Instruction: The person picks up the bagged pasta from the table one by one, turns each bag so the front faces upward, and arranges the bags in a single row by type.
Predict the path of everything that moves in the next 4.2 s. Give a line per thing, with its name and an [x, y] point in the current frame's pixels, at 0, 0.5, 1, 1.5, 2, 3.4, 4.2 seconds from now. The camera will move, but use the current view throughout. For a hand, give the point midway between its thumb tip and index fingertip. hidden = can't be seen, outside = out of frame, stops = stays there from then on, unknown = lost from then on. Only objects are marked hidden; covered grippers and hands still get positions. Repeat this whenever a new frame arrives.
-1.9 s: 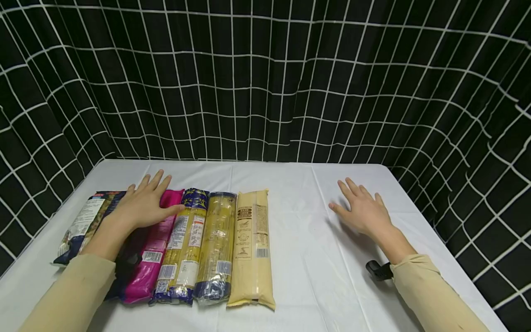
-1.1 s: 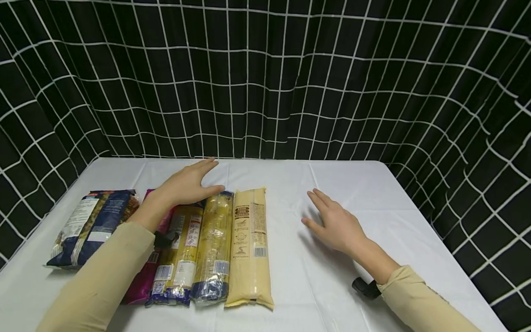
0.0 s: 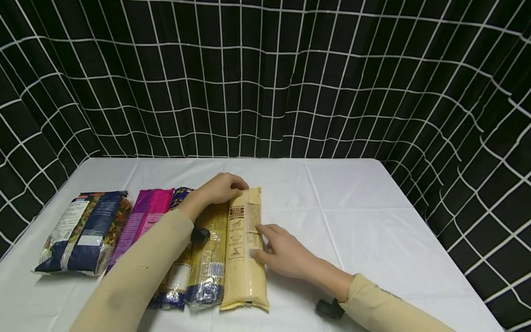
left hand: [259, 188] [258, 187] [264, 183] [268, 181] [263, 180] [264, 177] [259, 201]
right hand: [267, 230] [266, 228] [269, 225] [261, 224] [260, 215] [268, 210] [270, 204]

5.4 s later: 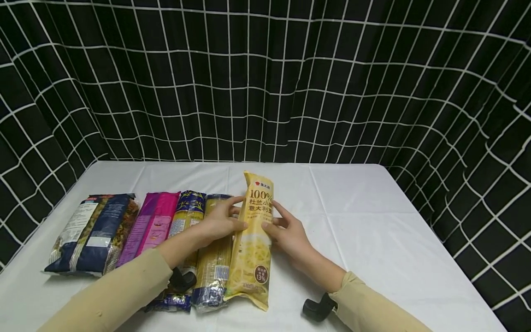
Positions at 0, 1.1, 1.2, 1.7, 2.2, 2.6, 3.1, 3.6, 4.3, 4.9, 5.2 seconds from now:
cream-yellow pasta bag: [253, 237] [303, 203] [309, 200] [330, 193] stops
left hand: [260, 206] [301, 184] [306, 181] [325, 179] [327, 181] [323, 185] [298, 183] [250, 185] [239, 197] [239, 196] [238, 193]
right hand: [279, 207] [317, 181] [322, 179] [339, 175] [340, 177] [341, 179] [326, 184] [287, 202] [240, 232] [240, 228] [242, 227]

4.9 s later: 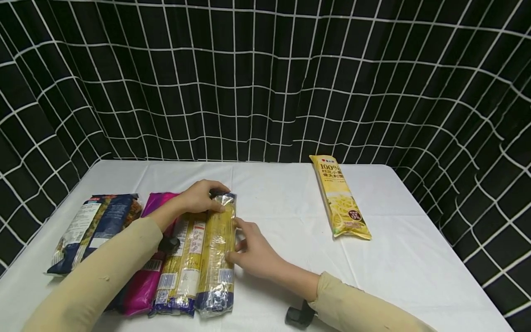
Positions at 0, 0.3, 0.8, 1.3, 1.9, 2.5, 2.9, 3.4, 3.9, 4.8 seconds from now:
clear La Sicilia spaghetti bag with navy label: [218, 250] [218, 250] [219, 249] [226, 249] [223, 250] [220, 249] [218, 250] [225, 249] [239, 246] [252, 236]
left hand: [243, 197] [242, 194] [242, 190] [245, 183] [247, 184] [243, 181] [243, 183] [243, 183] [245, 203] [262, 204]
right hand: [245, 230] [247, 228] [246, 228] [245, 225] [241, 223] [251, 217] [250, 218] [255, 215] [266, 212] [280, 211]

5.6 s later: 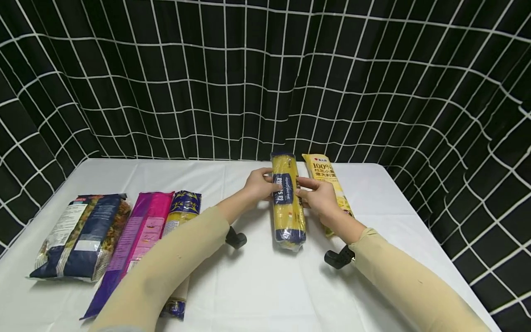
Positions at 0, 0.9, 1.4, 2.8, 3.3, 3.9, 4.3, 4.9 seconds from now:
clear La Sicilia spaghetti bag with navy label: [287, 197] [299, 193] stops
yellow spaghetti bag with blue patterned ends: [176, 252] [176, 252] [176, 252] [176, 252] [174, 251] [174, 248] [175, 247] [183, 239]
left hand: [289, 177] [300, 175] [298, 178] [210, 187] [211, 195] [210, 191] [212, 184] [212, 174]
right hand: [305, 183] [316, 179] [318, 182] [222, 237] [206, 246] [211, 230] [212, 225] [212, 218]

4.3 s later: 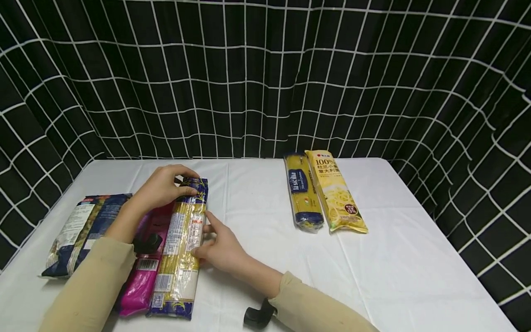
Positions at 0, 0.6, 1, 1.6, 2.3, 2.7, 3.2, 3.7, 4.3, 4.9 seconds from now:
yellow spaghetti bag with blue patterned ends: [182, 244] [189, 237] [188, 237] [186, 238] [189, 237] [196, 229] [200, 220] [200, 216] [225, 202] [260, 186]
left hand: [216, 182] [216, 172] [220, 174] [213, 173] [214, 171] [213, 169] [221, 173] [220, 171] [234, 166] [262, 168]
right hand: [216, 223] [216, 216] [213, 216] [221, 204] [220, 205] [227, 197] [233, 191] [238, 192] [257, 175] [282, 164]

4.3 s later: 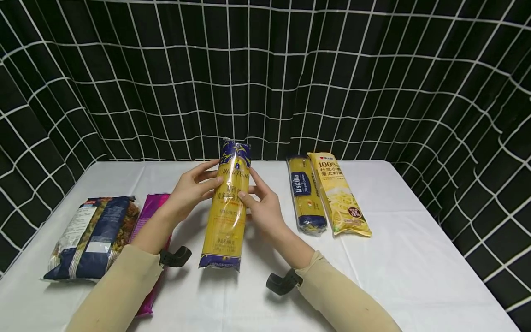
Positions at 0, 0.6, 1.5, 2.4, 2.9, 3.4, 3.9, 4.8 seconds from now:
yellow spaghetti bag with blue patterned ends: [227, 205] [263, 189] [279, 188] stops
left hand: [237, 168] [264, 170] [280, 174] [279, 178] [263, 178] [216, 185] [188, 199] [186, 198]
right hand: [259, 178] [284, 166] [297, 175] [302, 176] [287, 187] [237, 219] [193, 247] [182, 238]

